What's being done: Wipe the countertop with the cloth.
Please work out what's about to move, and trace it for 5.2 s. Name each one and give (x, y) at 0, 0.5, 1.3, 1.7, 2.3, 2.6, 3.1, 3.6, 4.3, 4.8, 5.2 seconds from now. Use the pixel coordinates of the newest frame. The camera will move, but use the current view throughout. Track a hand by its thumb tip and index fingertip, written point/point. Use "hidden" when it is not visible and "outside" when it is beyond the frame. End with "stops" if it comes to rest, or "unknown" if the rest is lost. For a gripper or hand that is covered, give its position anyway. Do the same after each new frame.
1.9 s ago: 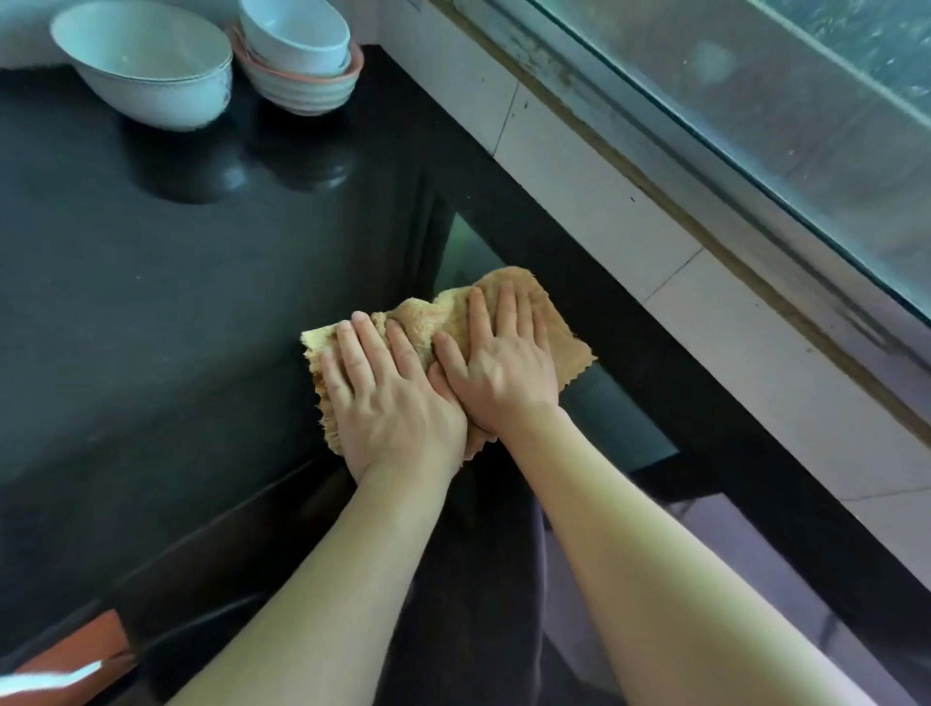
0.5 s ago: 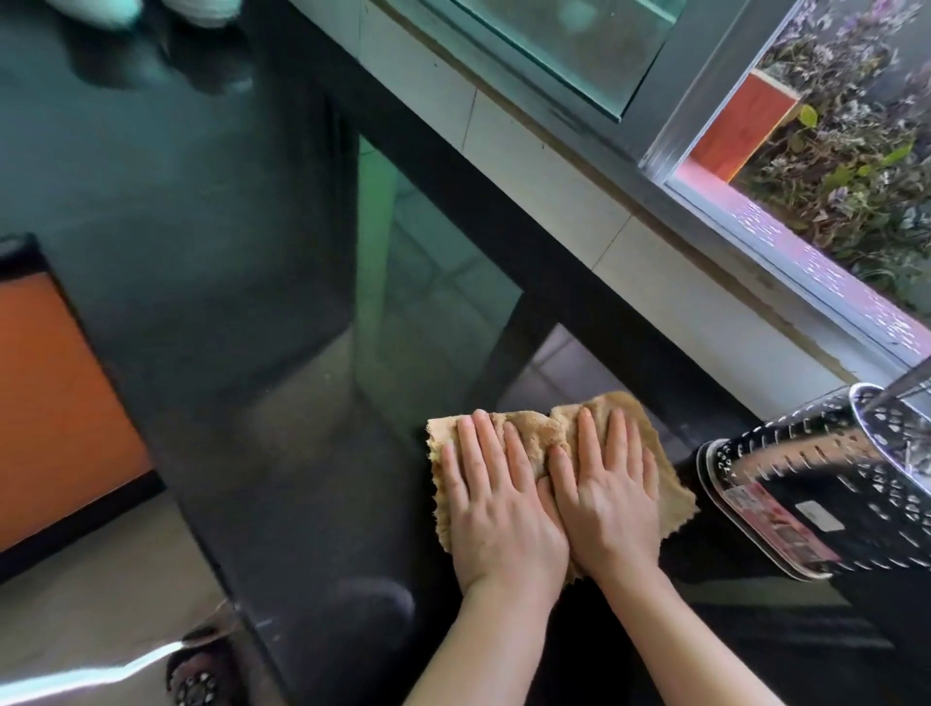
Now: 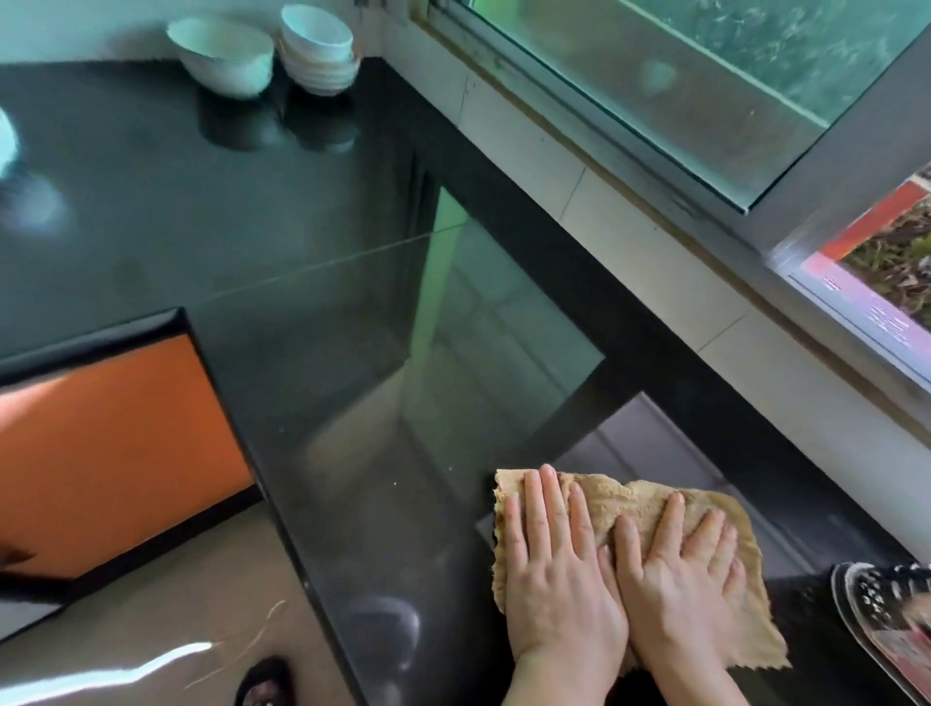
beige cleaning cloth: (618, 560) (447, 353) (283, 268) (317, 345) (492, 583) (558, 681) (546, 619) (374, 380) (336, 383) (511, 649) outside
left hand: (593, 544)/(556, 491) (416, 336)/(387, 290) (261, 267)/(220, 237) (299, 352)/(248, 317) (472, 612)/(409, 544) outside/(483, 647) (520, 651)/(471, 576) (349, 380)/(300, 334) (322, 394)/(272, 352) (509, 684)/(445, 600) outside
right hand: (631, 514)/(687, 489) (457, 323)/(511, 308) (285, 252)/(336, 223) (314, 325)/(356, 282) (489, 557)/(520, 475) (563, 654)/(585, 558) (548, 581)/(581, 501) (378, 348)/(425, 310) (333, 363)/(366, 315) (514, 615)/(531, 527) outside/(714, 685)

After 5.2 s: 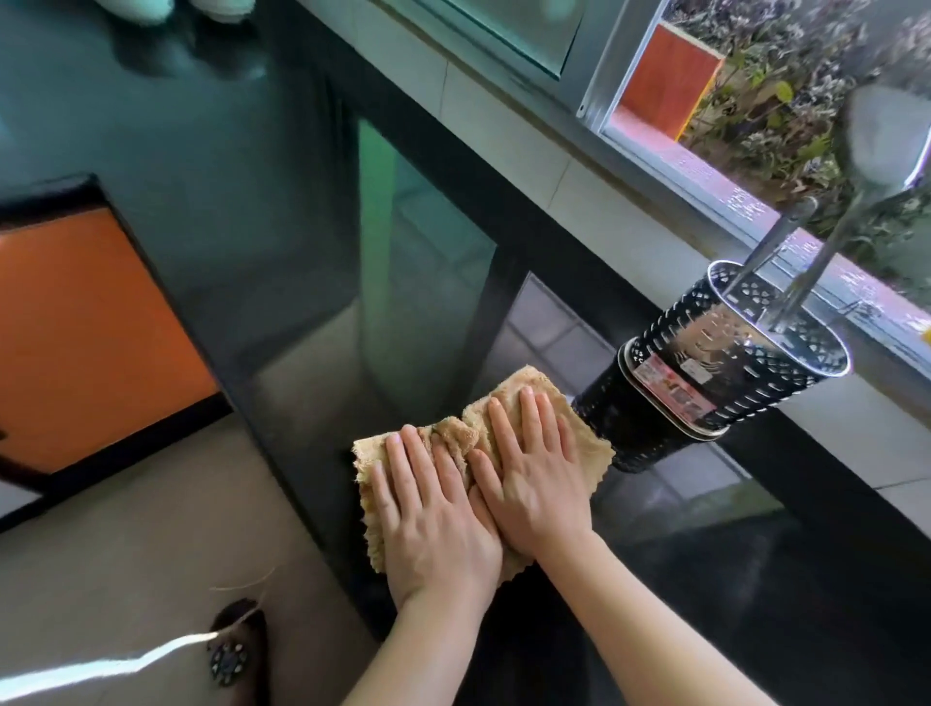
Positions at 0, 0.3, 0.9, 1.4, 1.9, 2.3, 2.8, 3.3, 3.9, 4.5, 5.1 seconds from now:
beige cleaning cloth: (473, 469) (523, 492) (587, 453) (505, 518) (557, 671) outside outside (643, 643) (591, 652) outside outside
left hand: (466, 496)/(428, 451) (503, 506)/(482, 447) (589, 434)/(584, 385) (498, 510)/(506, 456) (534, 690)/(528, 604) outside outside (622, 624)/(613, 555) (576, 656)/(583, 582) outside (889, 691)/(875, 616)
right hand: (480, 447)/(499, 394) (537, 468)/(557, 423) (614, 446)/(660, 445) (534, 507)/(594, 497) (578, 668)/(621, 617) outside outside (674, 622)/(771, 676) (614, 660)/(664, 636) outside outside

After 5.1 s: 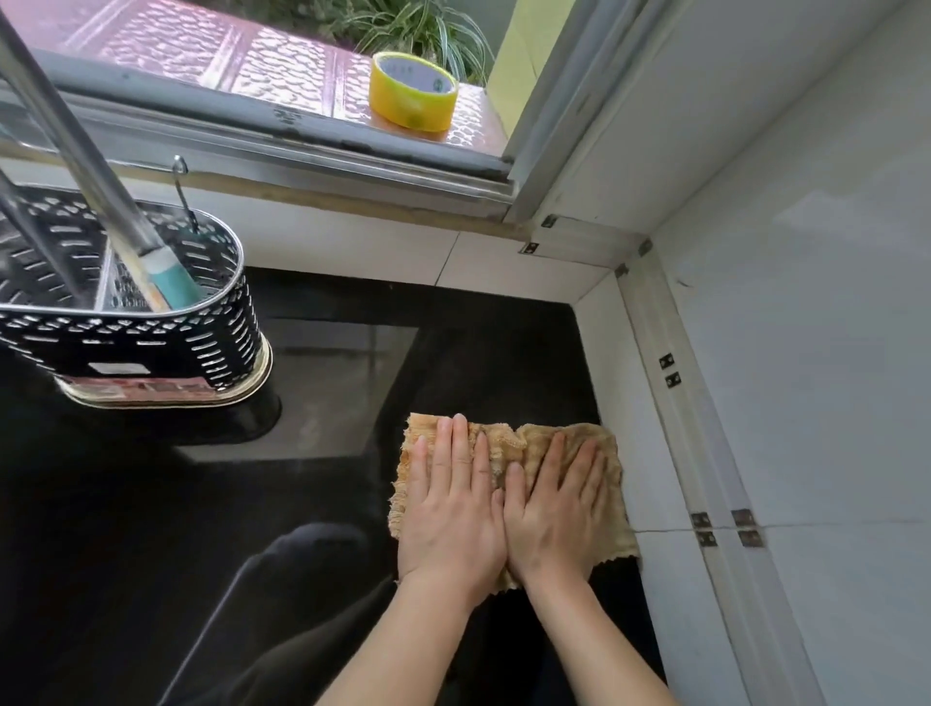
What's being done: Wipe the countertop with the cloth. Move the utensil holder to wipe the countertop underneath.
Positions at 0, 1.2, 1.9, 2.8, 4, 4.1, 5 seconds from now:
beige cleaning cloth: (505, 495) (415, 389) (256, 574) (372, 650) (492, 513) (488, 507) (312, 363)
perforated metal utensil holder with utensils: (124, 306) (124, 306) (124, 306) (124, 306) (124, 306) (124, 306) outside
left hand: (498, 477)/(470, 420) (404, 379)/(378, 332) (223, 578)/(202, 498) (359, 667)/(327, 589) (74, 407)/(93, 477) outside outside
right hand: (520, 461)/(569, 437) (423, 362)/(470, 330) (265, 531)/(349, 461) (384, 621)/(409, 539) (446, 461)/(522, 442) (440, 454)/(511, 438) (256, 329)/(307, 287)

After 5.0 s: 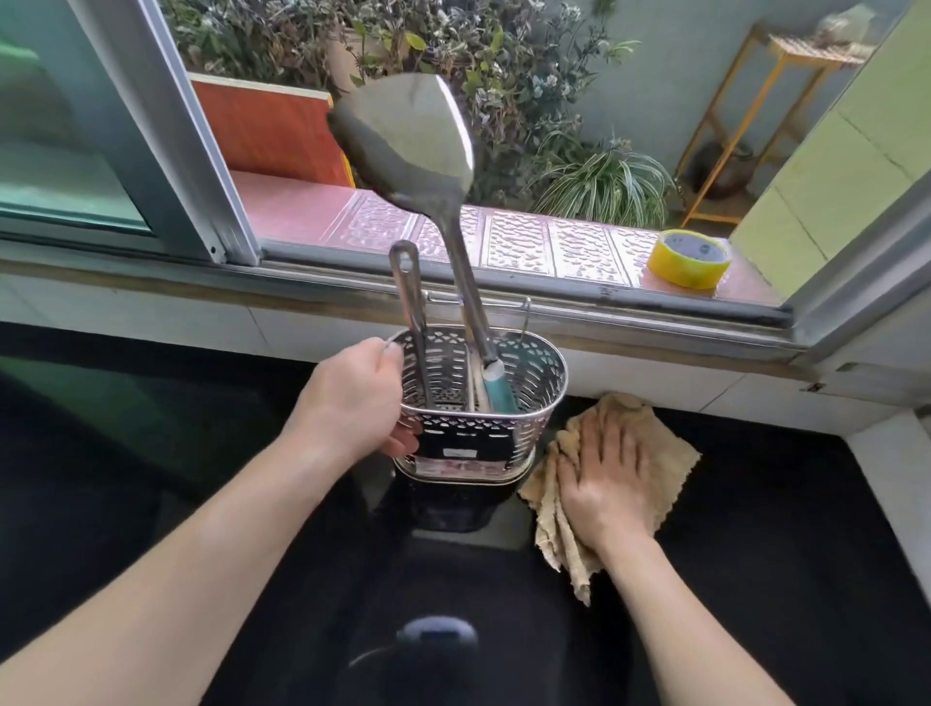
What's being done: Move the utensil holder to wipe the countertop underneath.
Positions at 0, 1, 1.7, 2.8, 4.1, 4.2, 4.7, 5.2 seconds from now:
beige cleaning cloth: (608, 477) (381, 629) (658, 500) (386, 651) (536, 698) (510, 691) outside outside
perforated metal utensil holder with utensils: (471, 410) (429, 393) (412, 380) (453, 424) (480, 450) (479, 452) (475, 463) (475, 463)
left hand: (389, 342)/(402, 382) (332, 328)/(358, 376) (309, 314)/(333, 357) (366, 367)/(384, 410) (419, 373)/(421, 410) (413, 374)/(408, 410) (302, 699)/(320, 705) outside
right hand: (568, 446)/(597, 411) (342, 638)/(357, 553) (621, 463)/(663, 446) (364, 623)/(381, 540) (487, 634)/(565, 608) (454, 633)/(533, 606) outside/(371, 650) outside

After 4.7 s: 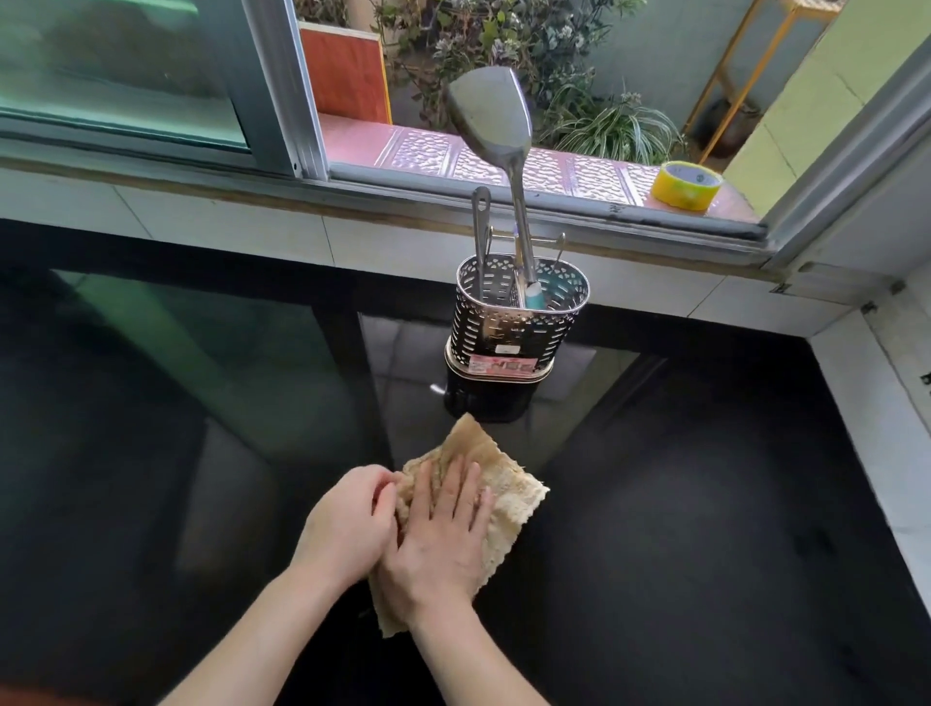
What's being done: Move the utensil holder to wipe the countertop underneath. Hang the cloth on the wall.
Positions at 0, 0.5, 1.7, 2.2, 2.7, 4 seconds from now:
beige cleaning cloth: (451, 517) (518, 600) outside hidden hidden hidden
left hand: (390, 482)/(402, 488) (494, 626)/(462, 581) outside unknown
right hand: (391, 514)/(429, 472) (500, 634)/(513, 565) outside unknown

